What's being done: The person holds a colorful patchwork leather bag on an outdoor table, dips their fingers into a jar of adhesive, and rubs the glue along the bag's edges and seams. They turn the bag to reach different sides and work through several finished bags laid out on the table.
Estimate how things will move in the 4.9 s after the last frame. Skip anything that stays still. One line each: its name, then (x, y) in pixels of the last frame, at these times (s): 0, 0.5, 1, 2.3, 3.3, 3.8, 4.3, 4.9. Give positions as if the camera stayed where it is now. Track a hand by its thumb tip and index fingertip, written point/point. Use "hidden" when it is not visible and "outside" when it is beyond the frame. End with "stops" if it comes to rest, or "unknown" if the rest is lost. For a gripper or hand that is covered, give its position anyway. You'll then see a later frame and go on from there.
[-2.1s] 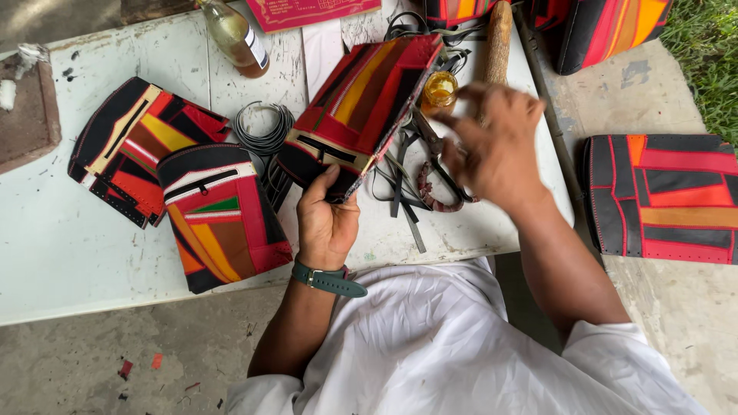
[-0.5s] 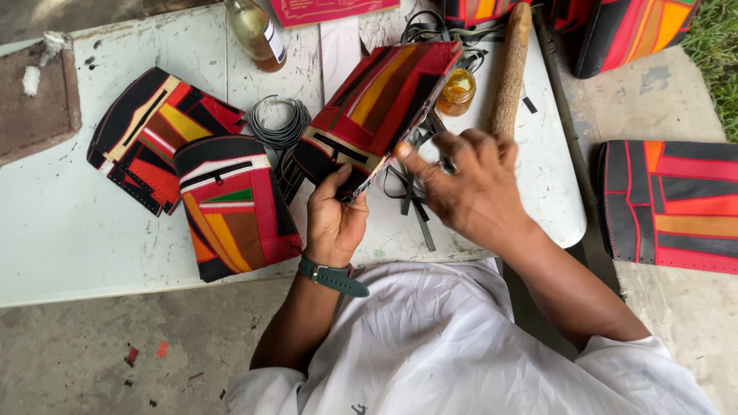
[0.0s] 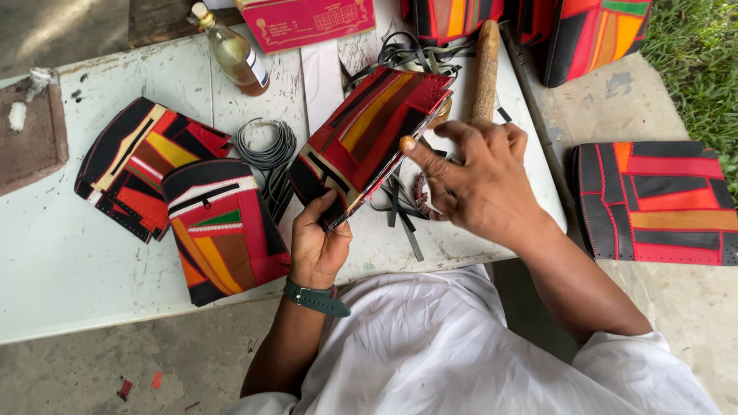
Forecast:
patchwork leather bag with cream zipper strip and green stripe: (369, 138) (368, 142) (372, 122) (336, 140) (353, 135) (355, 128) (325, 146) (314, 122)
left hand: (325, 194)/(325, 183) (323, 194)/(324, 185) (342, 171)/(345, 165) (304, 192)/(299, 182) (318, 182)/(317, 170) (324, 174)/(323, 162) (303, 176)/(312, 166) (308, 191)/(284, 163)
right hand: (439, 175)/(412, 135) (466, 147)/(471, 74) (400, 234)/(373, 194) (433, 129)/(427, 100) (405, 197)/(374, 158) (398, 204)/(367, 172) (443, 133)/(431, 92) (456, 148)/(446, 117)

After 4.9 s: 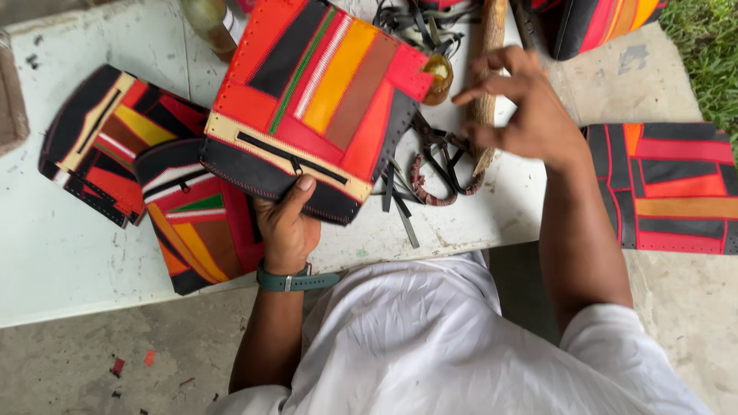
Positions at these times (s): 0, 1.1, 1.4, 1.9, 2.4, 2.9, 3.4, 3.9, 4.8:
patchwork leather bag with cream zipper strip and green stripe: (314, 106) (319, 111) (327, 140) (309, 116) (312, 116) (310, 118) (313, 119) (310, 119) (296, 121)
left hand: (308, 182)/(281, 152) (306, 183)/(278, 148) (305, 183)/(288, 156) (291, 194)/(264, 164) (289, 208)/(268, 179) (289, 212)/(265, 184) (289, 216)/(264, 187) (286, 213)/(265, 188) (277, 205)/(250, 178)
right hand: (467, 136)/(458, 102) (492, 132)/(487, 92) (449, 114)/(437, 76) (473, 136)/(462, 100) (478, 188)/(471, 118) (478, 178)/(462, 126) (478, 175)/(453, 135) (483, 162)/(464, 129) (460, 168)/(438, 120)

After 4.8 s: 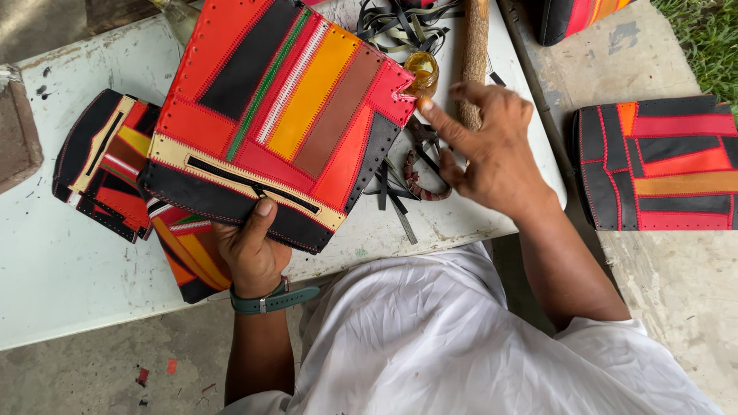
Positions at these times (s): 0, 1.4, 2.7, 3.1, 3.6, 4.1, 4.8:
patchwork leather bag with cream zipper strip and green stripe: (280, 120) (296, 125) (295, 105) (290, 106) (292, 108) (281, 111) (293, 105)
left hand: (269, 204)/(240, 178) (289, 178)/(259, 152) (296, 179)/(268, 157) (302, 171)/(277, 154) (307, 173)/(278, 155) (306, 180)/(295, 169) (298, 181)/(266, 156)
right hand: (447, 155)/(417, 108) (441, 94)/(433, 71) (415, 210)/(376, 169) (416, 205)/(373, 168) (407, 211)/(372, 198) (410, 242)/(381, 215) (417, 200)/(386, 162)

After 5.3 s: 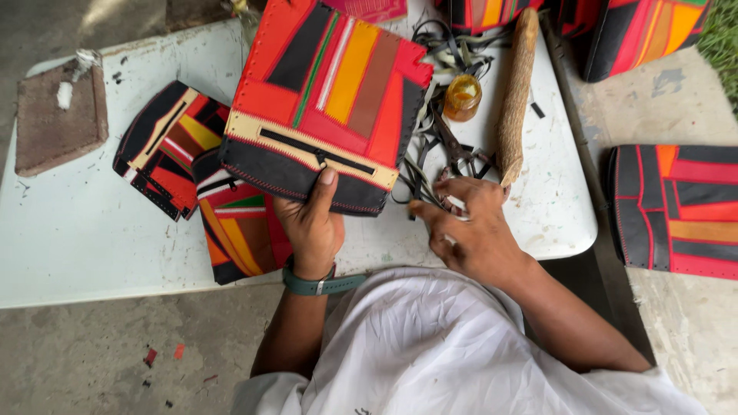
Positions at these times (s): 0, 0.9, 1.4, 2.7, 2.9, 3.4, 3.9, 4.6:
patchwork leather bag with cream zipper strip and green stripe: (325, 104) (482, 129) (526, 105) (719, 132) stops
left hand: (329, 175)/(302, 149) (388, 165)/(417, 149) (465, 148)/(465, 94) (607, 165)/(605, 145) (595, 181)/(601, 171) (624, 298)/(639, 293) (620, 261)/(657, 259) (587, 250)/(612, 244)
right hand: (438, 232)/(418, 211) (593, 152)/(534, 120) (619, 164)/(595, 123) outside outside (553, 321)/(688, 209) (558, 265)/(631, 190) (546, 259)/(632, 185)

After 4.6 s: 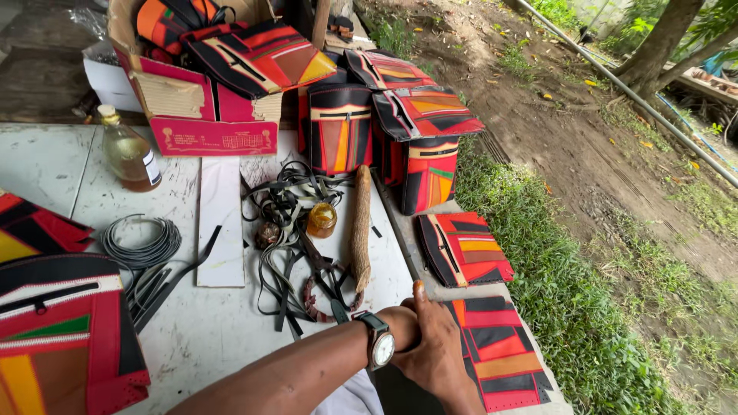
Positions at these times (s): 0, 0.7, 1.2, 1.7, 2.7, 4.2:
patchwork leather bag with white zipper strip and red-black back: (494, 352) (494, 352) (494, 352) (497, 345) (319, 306) (286, 325)
left hand: (415, 342)/(430, 336) (386, 386)/(401, 376) (388, 385)/(408, 372) (442, 407)/(462, 398) (243, 293)/(248, 284) (292, 251)/(283, 256)
right hand: (386, 347)/(423, 280) (375, 370)/(378, 303) (388, 384)/(400, 312) (432, 402)/(449, 300) (379, 303)/(413, 244) (347, 320)/(371, 256)

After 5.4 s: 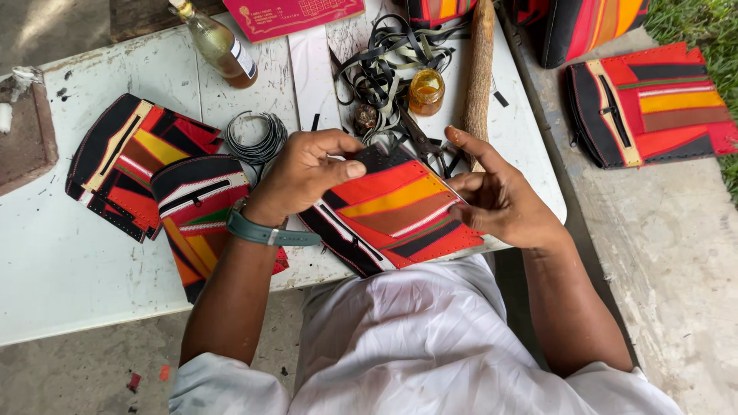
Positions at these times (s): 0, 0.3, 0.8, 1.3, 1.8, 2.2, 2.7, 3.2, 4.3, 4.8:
patchwork leather bag with white zipper strip and red-black back: (386, 212) (391, 209) (377, 93) (511, 143) (333, 117) (324, 126) (332, 126) (352, 127) (359, 130) (359, 129)
left hand: (359, 169)/(364, 161) (389, 167)/(390, 151) (376, 182)/(368, 147) (314, 284)/(361, 280) (326, 195)/(317, 166) (316, 182)/(319, 166) (319, 182)/(322, 171) (325, 184)/(335, 177) (327, 189)/(339, 186) (329, 185)/(343, 179)
right hand: (452, 219)/(451, 129) (426, 188)/(439, 100) (481, 143)/(523, 56) (546, 142)/(557, 81) (471, 119)/(525, 11) (440, 114)/(425, 90) (464, 121)/(452, 93) (468, 139)/(459, 75) (455, 132)/(450, 54) (442, 175)/(406, 137)

